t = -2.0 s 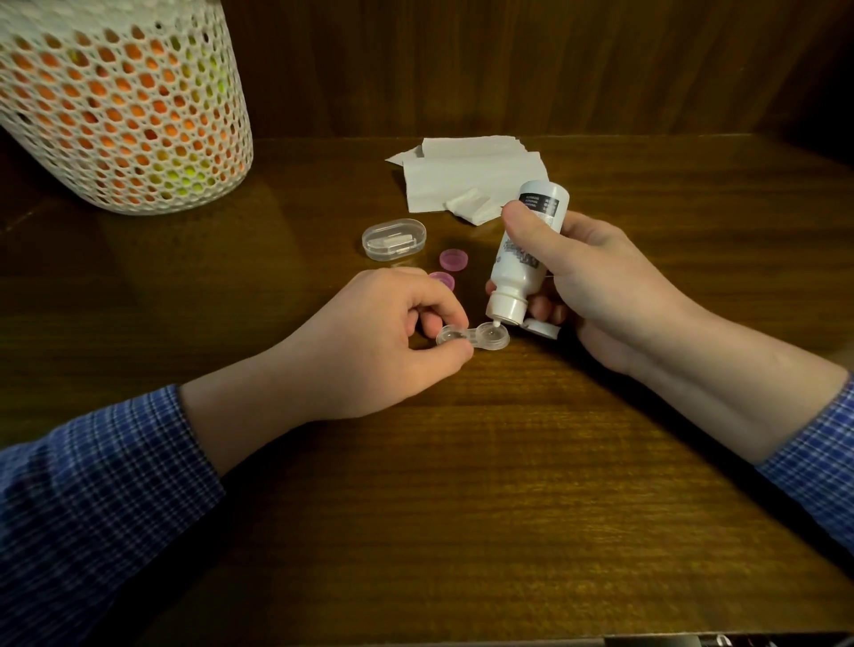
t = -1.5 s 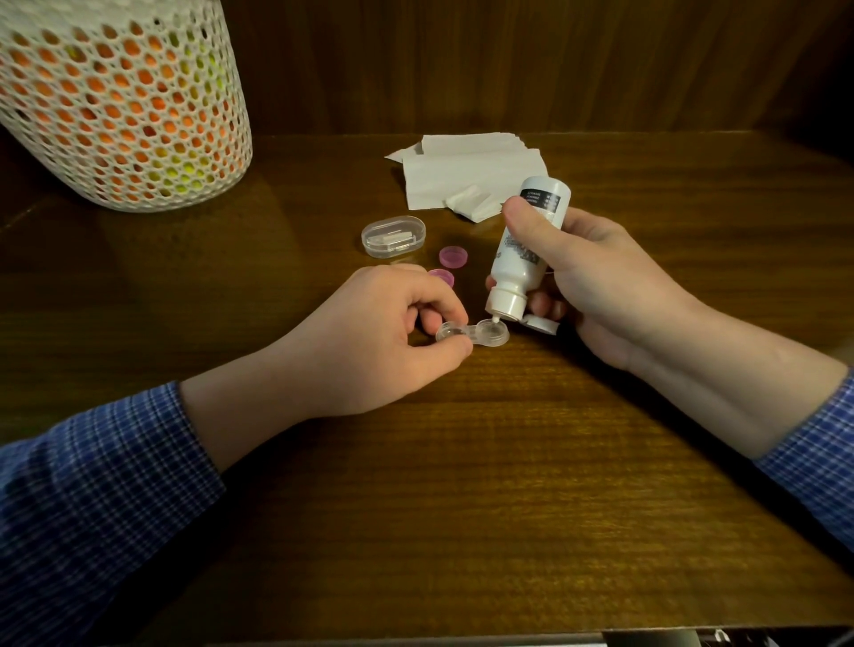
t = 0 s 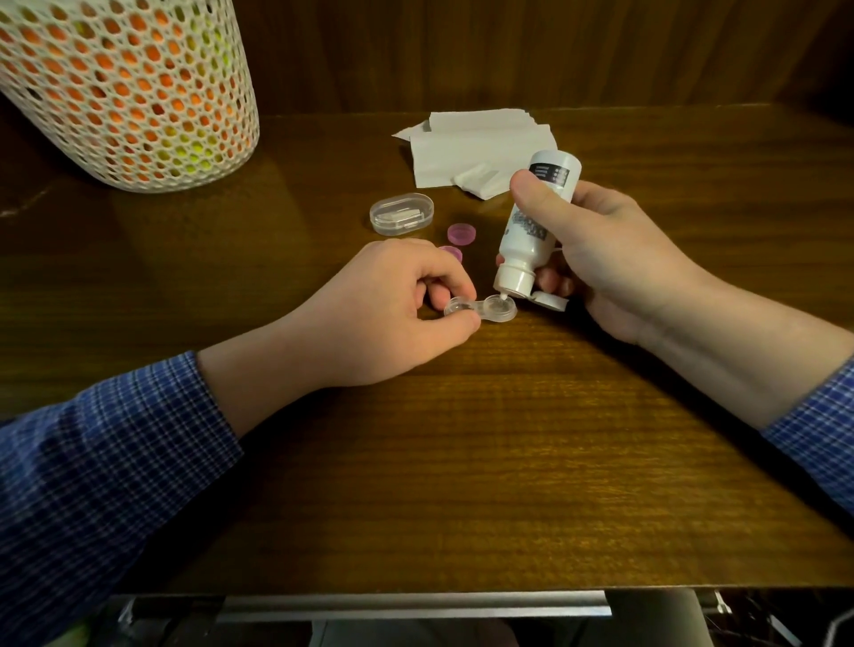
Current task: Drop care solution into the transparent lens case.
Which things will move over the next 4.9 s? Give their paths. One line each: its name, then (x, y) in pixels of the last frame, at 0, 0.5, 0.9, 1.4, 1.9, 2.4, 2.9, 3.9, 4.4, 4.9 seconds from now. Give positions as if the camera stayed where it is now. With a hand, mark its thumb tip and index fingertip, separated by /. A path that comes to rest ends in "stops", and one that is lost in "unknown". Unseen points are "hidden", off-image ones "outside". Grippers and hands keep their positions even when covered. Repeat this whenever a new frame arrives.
white care solution bottle: (535, 223) (535, 222) (538, 222) (535, 222) (536, 222) (533, 222) (533, 222) (561, 211) stops
transparent two-well lens case: (480, 308) (481, 309) (480, 311) (481, 308) (481, 309) (481, 309) (480, 309) (494, 313) stops
left hand: (475, 317)/(482, 303) (477, 319)/(482, 305) (475, 321)/(484, 303) (477, 320)/(484, 303) (478, 321)/(483, 306) (477, 320)/(483, 306) (479, 321)/(485, 307) (492, 340)/(484, 334) (485, 314)/(497, 242) (495, 326)/(511, 238)
right hand: (508, 170)/(509, 202) (508, 173)/(507, 206) (511, 174)/(512, 206) (510, 175)/(509, 205) (508, 173)/(507, 204) (508, 173)/(506, 202) (508, 171)/(505, 202) (544, 151)/(537, 205) (547, 150)/(539, 204) (550, 151)/(546, 203)

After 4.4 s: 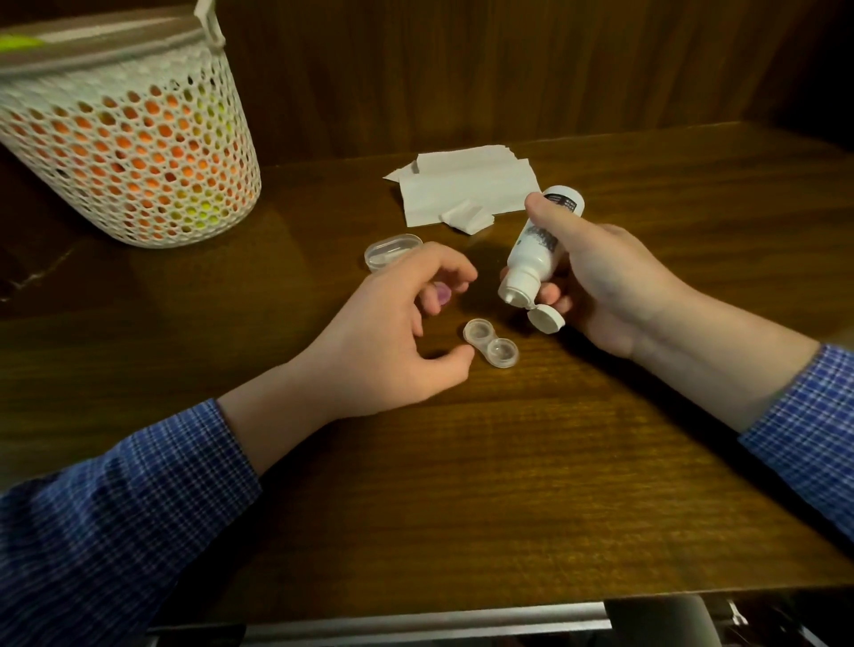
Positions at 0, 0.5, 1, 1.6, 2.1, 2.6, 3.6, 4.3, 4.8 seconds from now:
white care solution bottle: (540, 245) (543, 247) (533, 253) (520, 258) stops
right hand: (518, 194)/(518, 240) (521, 194)/(524, 238) (500, 216)/(507, 248) (485, 224)/(493, 241) (485, 224)/(491, 236) (485, 224)/(493, 238) (487, 220)/(494, 237) stops

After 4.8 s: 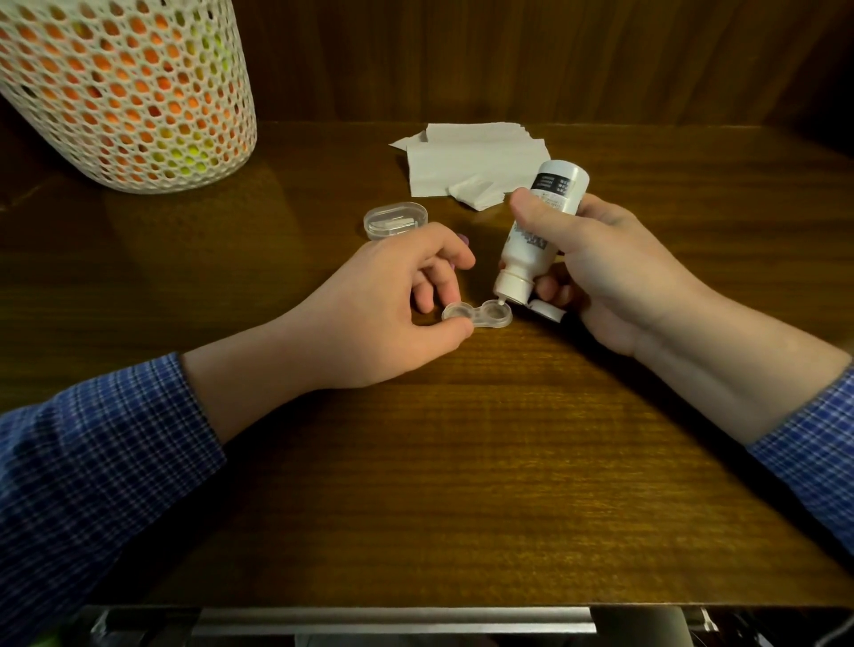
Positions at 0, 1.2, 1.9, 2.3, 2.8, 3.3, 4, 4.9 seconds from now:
white care solution bottle: (538, 231) (542, 225) (539, 232) (540, 231) (539, 231) (539, 230) (549, 223) (521, 209)
left hand: (474, 324)/(479, 263) (474, 323)/(480, 262) (474, 320)/(479, 261) (474, 322)/(479, 261) (474, 322)/(481, 264) (474, 322)/(480, 263) (473, 323)/(478, 260) (482, 325)/(475, 242)
right hand: (507, 186)/(514, 209) (521, 179)/(519, 213) (508, 185)/(511, 211) (512, 184)/(516, 208) (511, 183)/(516, 208) (509, 183)/(515, 209) (526, 172)/(529, 217) (492, 170)/(493, 183)

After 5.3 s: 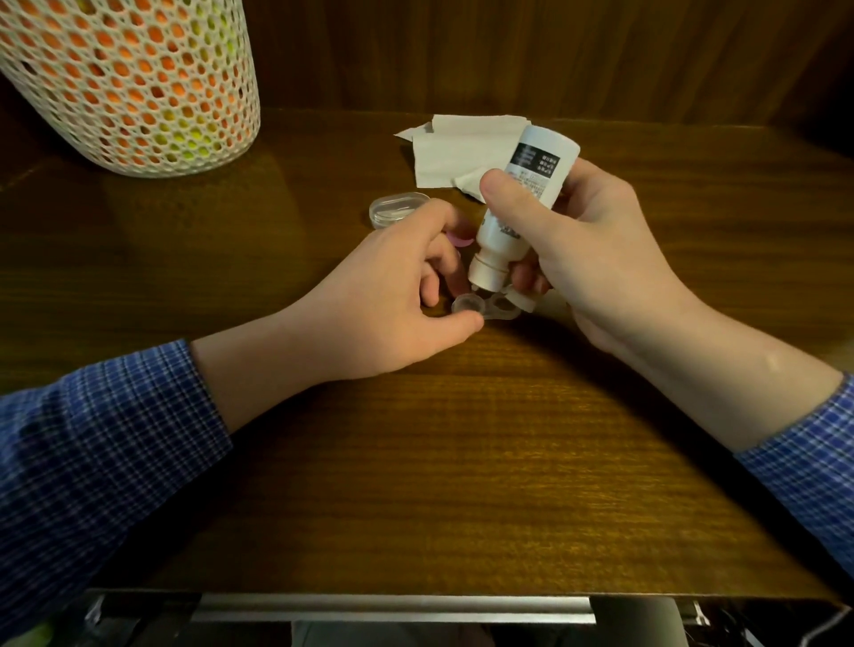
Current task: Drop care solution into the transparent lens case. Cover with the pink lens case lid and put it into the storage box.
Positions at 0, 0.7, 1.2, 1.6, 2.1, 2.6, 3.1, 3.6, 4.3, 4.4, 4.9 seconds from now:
white care solution bottle: (520, 207) (524, 206) (583, 174) (544, 180) (549, 170) (526, 177) (528, 170) (650, 169) (646, 155) stops
pink lens case lid: (460, 240) (460, 240) (460, 240) (460, 240) (460, 240) (460, 240) (460, 240) (460, 240) (460, 240) (460, 240) (524, 231)
left hand: (491, 316)/(481, 234) (489, 318)/(475, 221) (491, 317)/(482, 209) (507, 220)/(455, 120) (459, 161)/(475, 134) (491, 185)/(472, 102) (485, 185)/(471, 82) (490, 340)/(487, 214) (488, 326)/(487, 212) stops
right hand: (489, 168)/(488, 159) (495, 171)/(490, 177) (593, 132)/(541, 174) (549, 148)/(488, 171) (542, 154)/(498, 169) (499, 212)/(493, 190) (504, 199)/(494, 171) (617, 177)/(666, 138) (476, 254)/(464, 192) (467, 250)/(447, 191) (501, 254)/(475, 229)

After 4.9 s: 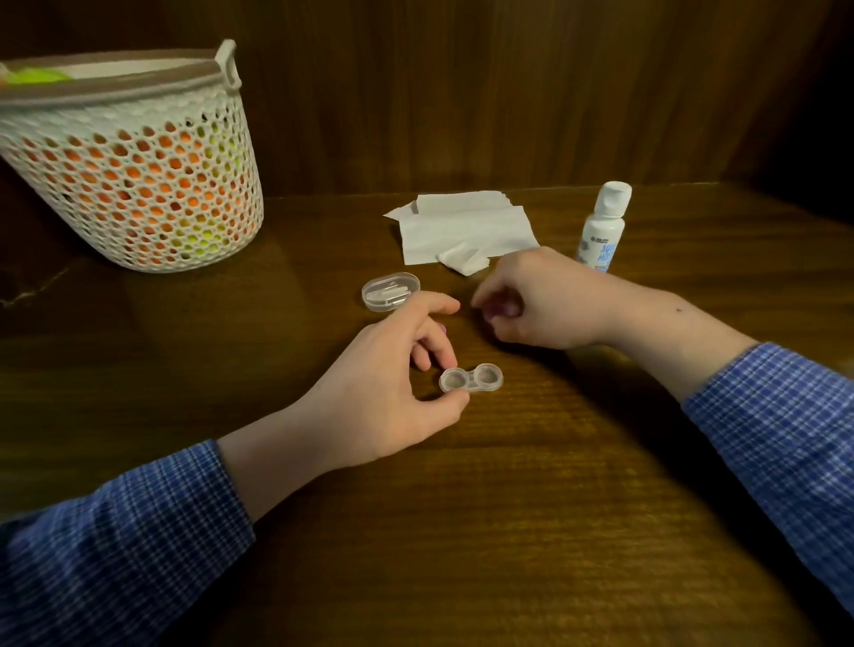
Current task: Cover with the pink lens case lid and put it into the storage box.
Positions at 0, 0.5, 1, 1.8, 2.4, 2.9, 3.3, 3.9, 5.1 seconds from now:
pink lens case lid: (499, 308) (502, 344) (484, 371) (484, 375) (483, 374) (483, 376) (481, 379) (485, 375) (473, 361)
left hand: (475, 394)/(467, 299) (472, 388)/(465, 298) (473, 386)/(469, 301) (471, 388)/(467, 301) (473, 387)/(469, 301) (474, 389)/(468, 308) (474, 388)/(468, 317) (472, 390)/(467, 326) (450, 407)/(469, 306)
right hand: (483, 323)/(459, 301) (508, 361)/(504, 345) (492, 387)/(487, 376) (491, 389)/(483, 379) (476, 393)/(475, 382) (475, 393)/(478, 385) (478, 394)/(476, 383) (478, 396)/(489, 388) (490, 369)/(479, 360)

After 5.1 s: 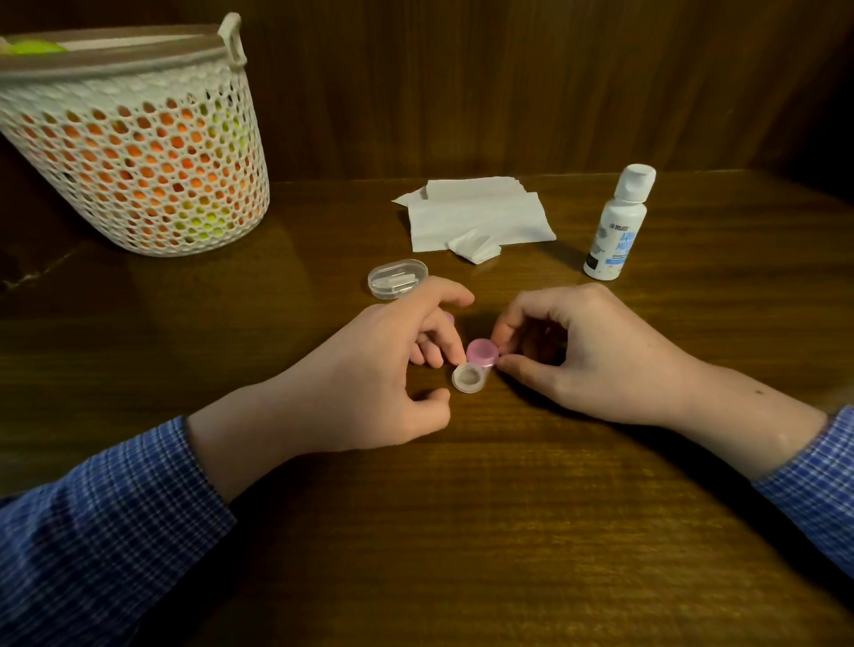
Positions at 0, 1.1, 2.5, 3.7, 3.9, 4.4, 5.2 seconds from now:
transparent two-well lens case: (475, 367) (440, 379) stops
pink lens case lid: (482, 352) (423, 374) stops
pink lens case lid: (448, 319) (448, 319) (446, 368) (449, 377) stops
left hand: (457, 400)/(479, 295) (446, 385)/(447, 303) (426, 392)/(435, 378) stops
right hand: (500, 361)/(488, 351) (465, 327)/(459, 278) (444, 382)/(446, 372) (450, 391)/(443, 376) stops

